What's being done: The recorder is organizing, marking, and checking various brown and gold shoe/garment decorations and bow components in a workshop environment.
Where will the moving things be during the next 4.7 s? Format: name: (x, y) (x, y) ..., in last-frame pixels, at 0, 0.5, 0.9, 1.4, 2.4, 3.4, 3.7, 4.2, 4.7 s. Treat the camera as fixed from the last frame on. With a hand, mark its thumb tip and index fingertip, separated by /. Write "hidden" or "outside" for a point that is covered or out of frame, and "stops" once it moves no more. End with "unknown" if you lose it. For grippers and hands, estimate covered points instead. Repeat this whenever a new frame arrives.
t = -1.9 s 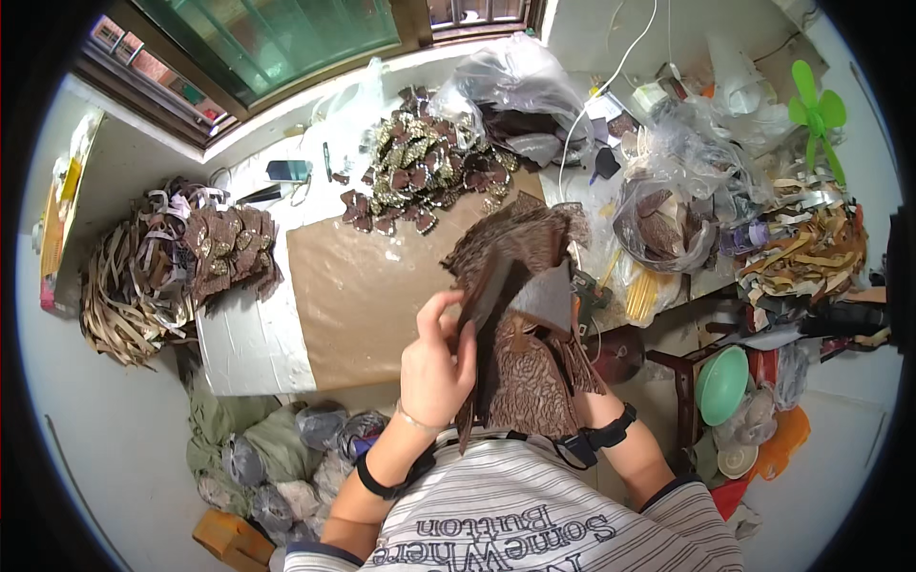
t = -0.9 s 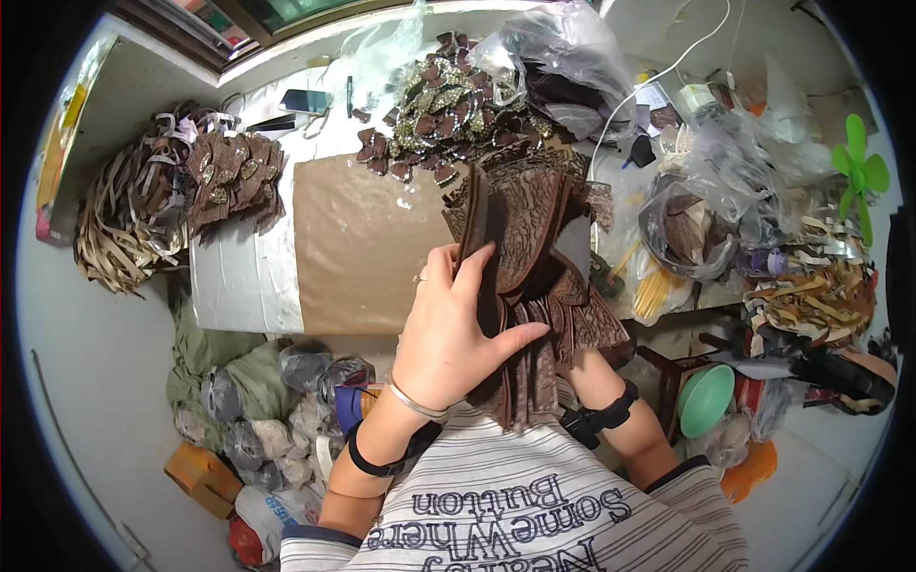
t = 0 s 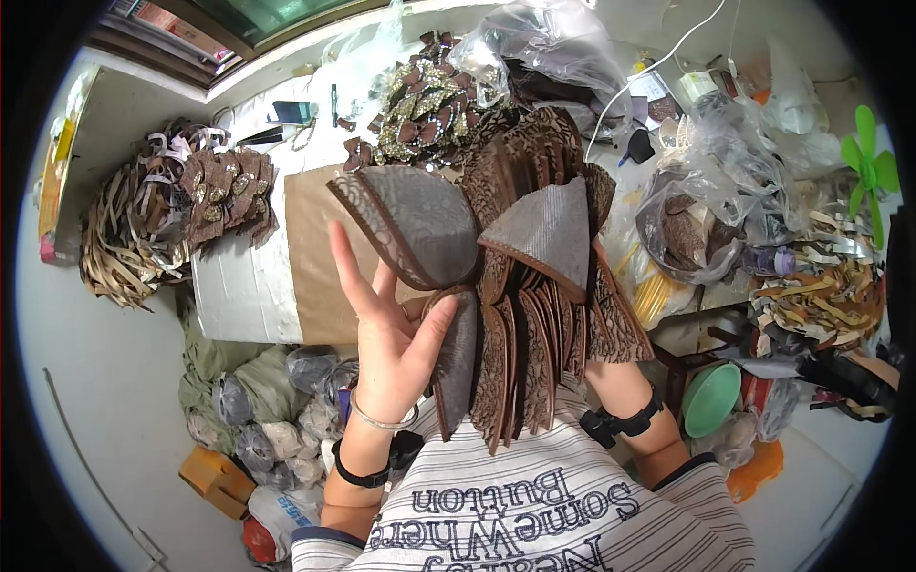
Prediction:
stack of brown lace bow pieces: (508, 275) (490, 286) (487, 294) (497, 299) (491, 289) (507, 280) (504, 274) stops
left hand: (445, 296)/(366, 225) (495, 372)/(441, 277) (501, 390)/(445, 271) (468, 383)/(427, 273) (508, 355)/(447, 337) (456, 330)/(458, 321) (459, 342)/(460, 308) (494, 342)/(471, 305) (465, 335)/(461, 293)
right hand: (590, 257)/(570, 220) (584, 249)/(549, 216) (587, 275)/(553, 253) (588, 378)/(583, 360) (572, 238)/(526, 233) unknown

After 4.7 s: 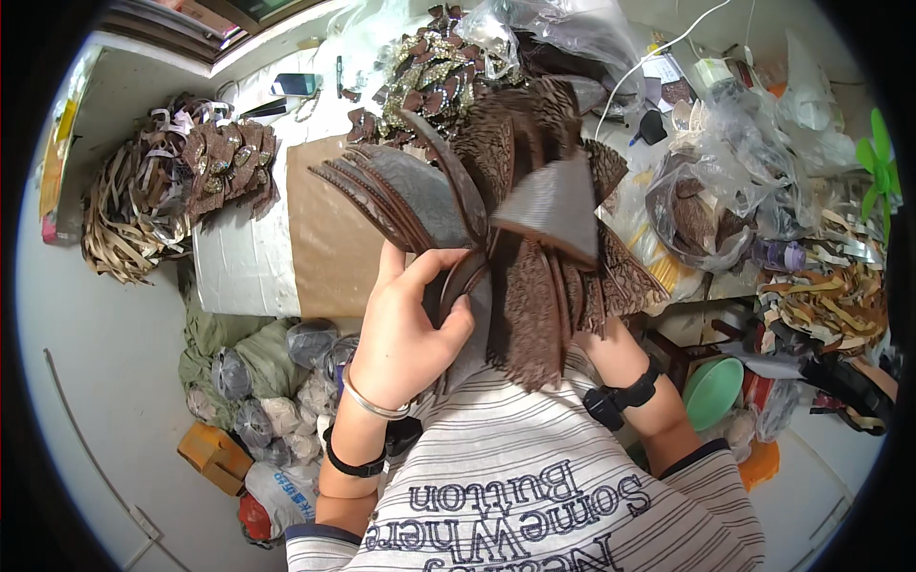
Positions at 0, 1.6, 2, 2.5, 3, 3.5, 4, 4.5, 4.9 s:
stack of brown lace bow pieces: (508, 240) (545, 215) (539, 231) (536, 237) (528, 236) (524, 235) (527, 232) (541, 219) (563, 231)
brown lace bow piece: hidden hidden hidden hidden hidden hidden hidden (489, 220) (504, 194)
left hand: (462, 305)/(459, 261) (511, 313)/(480, 213) (496, 325)/(460, 218) (476, 383)/(474, 242) (447, 332)/(447, 248) (443, 334)/(462, 290) (527, 321)/(467, 266) (535, 308)/(518, 271) (500, 256)/(497, 249)
right hand: (570, 231)/(527, 217) (575, 320)/(568, 313) (528, 230)/(518, 227) (541, 235)/(524, 231) (540, 230)/(517, 227) (546, 223)/(515, 222) (548, 233)/(509, 232) (571, 235)/(526, 229) (590, 250)/(542, 243)

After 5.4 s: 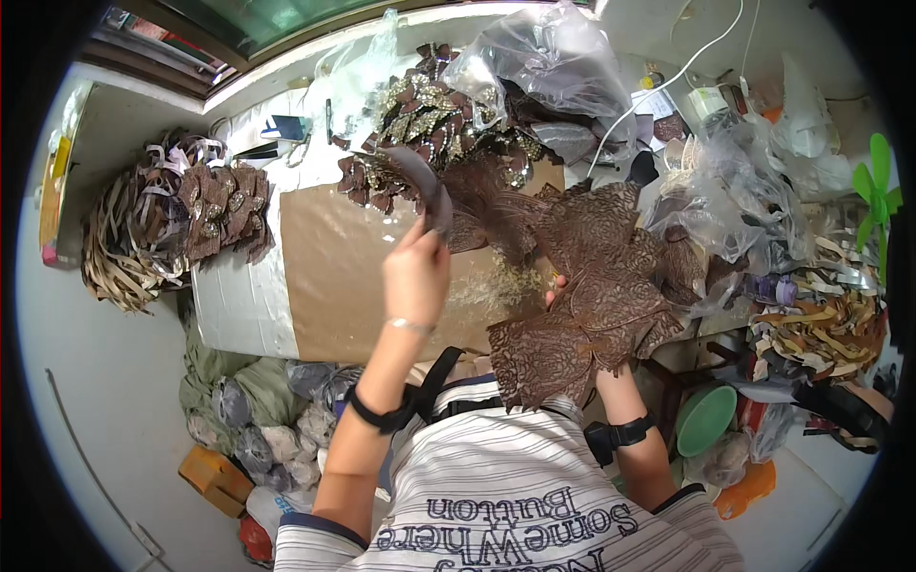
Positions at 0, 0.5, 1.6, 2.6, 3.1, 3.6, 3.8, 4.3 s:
stack of brown lace bow pieces: (594, 293) (586, 270) (559, 273) (596, 269) (553, 251) (532, 275) (521, 273) (509, 276)
grey-backed brown bow piece: hidden (529, 321) (438, 300) (419, 246) (471, 207) (471, 207) hidden hidden
left hand: (440, 245)/(441, 239) (470, 229)/(473, 203) (456, 336)/(465, 301) (443, 259)/(441, 238) (553, 281)/(501, 216) (501, 331)/(448, 238) (460, 324)/(429, 243) (514, 374)/(481, 292)
right hand: (613, 282)/(569, 272) (610, 252)/(561, 237) (553, 228)/(508, 217) (610, 270)/(574, 250) (585, 258)/(546, 233) (537, 313)/(527, 262) (530, 322)/(526, 266) (511, 345)/(521, 286)

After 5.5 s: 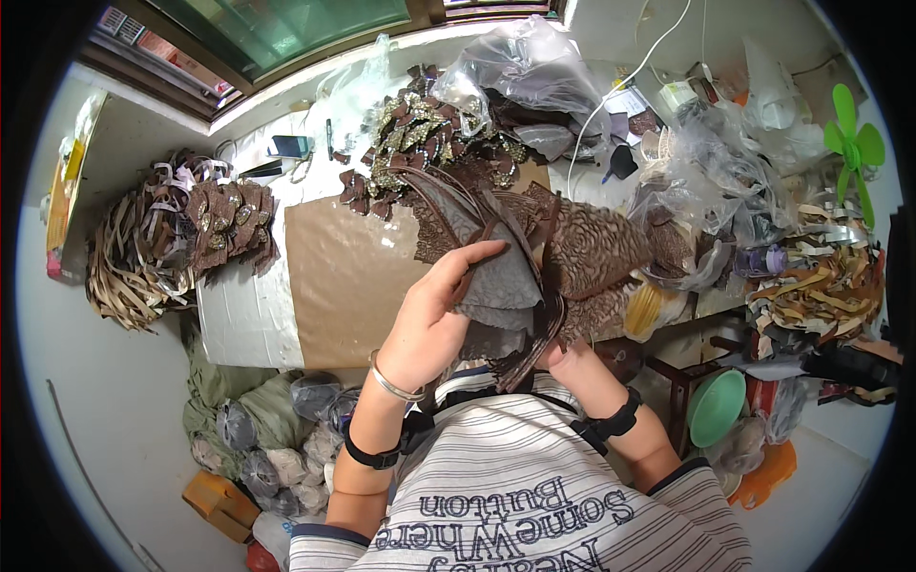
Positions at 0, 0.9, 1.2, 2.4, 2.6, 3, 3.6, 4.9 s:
stack of brown lace bow pieces: (522, 265) (435, 250) (422, 256) (471, 229) (466, 233) stops
brown lace bow piece: hidden (578, 299) (558, 299) (553, 317) (552, 309) (504, 297) (669, 255) (713, 251)
left hand: (468, 303)/(496, 248) (467, 308)/(453, 318) (457, 300)/(435, 315) (470, 261)/(456, 260) (489, 251)/(465, 245) (486, 303)/(489, 300) (457, 258)/(440, 258) (633, 228)/(621, 237)
right hand: (533, 272)/(508, 249) (579, 256)/(555, 233) (561, 258)/(538, 226) (593, 258)/(594, 295) (592, 246)/(594, 281) (509, 222)/(497, 234) (669, 232)/(678, 230) (700, 242)/(693, 238)

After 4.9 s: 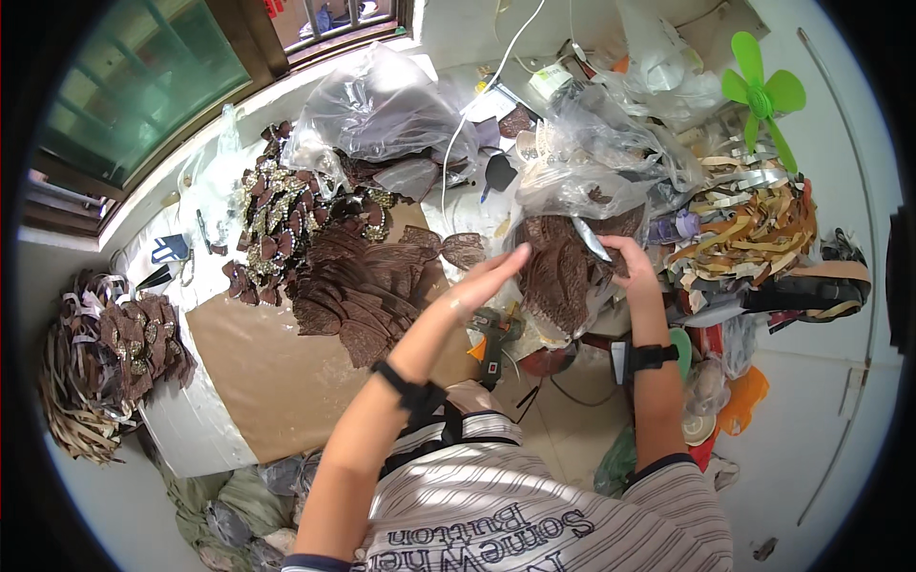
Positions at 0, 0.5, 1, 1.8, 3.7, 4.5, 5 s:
stack of brown lace bow pieces: (561, 269) (509, 162) (484, 260) (399, 338) (360, 406) (368, 407) (373, 385)
brown lace bow piece: (613, 240) (687, 184) (612, 283) hidden hidden hidden hidden
clear plastic bag: (584, 200) (618, 206) (605, 207) stops
left hand: (516, 257)/(508, 261) (486, 184)/(487, 176) (467, 285)/(475, 261) (429, 403)/(369, 334) (340, 462)/(349, 435) (406, 441)/(357, 422) (359, 411)/(262, 357)
right hand: (596, 236)/(588, 233) (679, 185)/(671, 177) (615, 293)/(601, 286) (429, 348)/(393, 309) (412, 371)/(360, 378) (386, 387)/(349, 394) (415, 359)/(380, 352)

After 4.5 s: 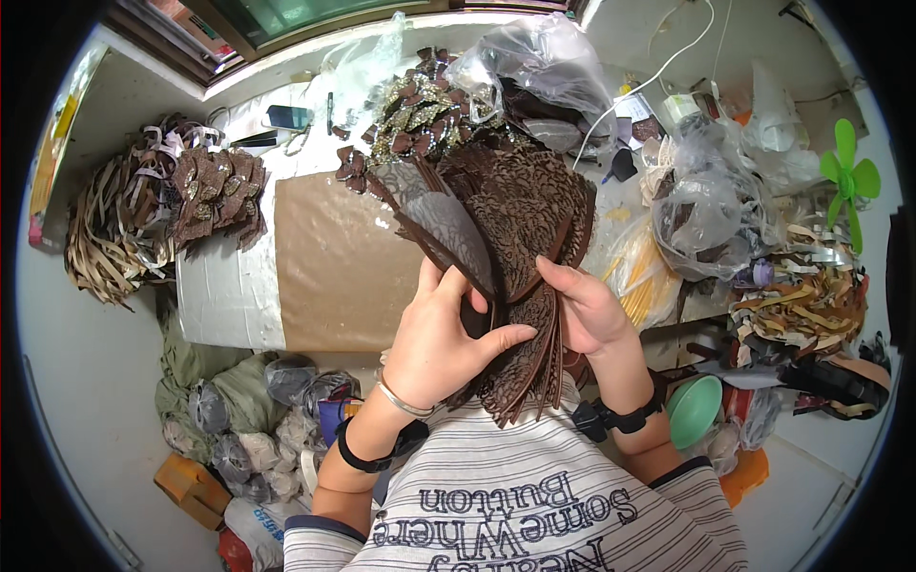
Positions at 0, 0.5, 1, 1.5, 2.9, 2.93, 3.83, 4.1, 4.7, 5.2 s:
stack of brown lace bow pieces: (504, 279) (509, 265) (498, 266) (510, 262) (458, 228) (452, 223) (481, 196) (472, 196) stops
clear plastic bag: (707, 222) (707, 222) (707, 222) (707, 222) (707, 222) (707, 222) (708, 233) (690, 221) (720, 211) (743, 231)
left hand: (522, 329)/(478, 295) (477, 290)/(404, 200) (498, 310)/(499, 281) (519, 322)/(502, 273) (463, 247)/(438, 233) (468, 238)/(434, 226) (457, 233)/(453, 216) (449, 237)/(447, 225) (525, 230)/(534, 218) (532, 252)/(540, 247)
right hand: (540, 258)/(492, 258) (561, 253)/(525, 240) (534, 257)/(516, 209) (547, 280)/(519, 223) (457, 227)/(456, 225) (462, 224)/(460, 220) (677, 232)/(686, 225) (638, 245)/(669, 236) (722, 247)/(752, 227) (783, 245)/(779, 238)

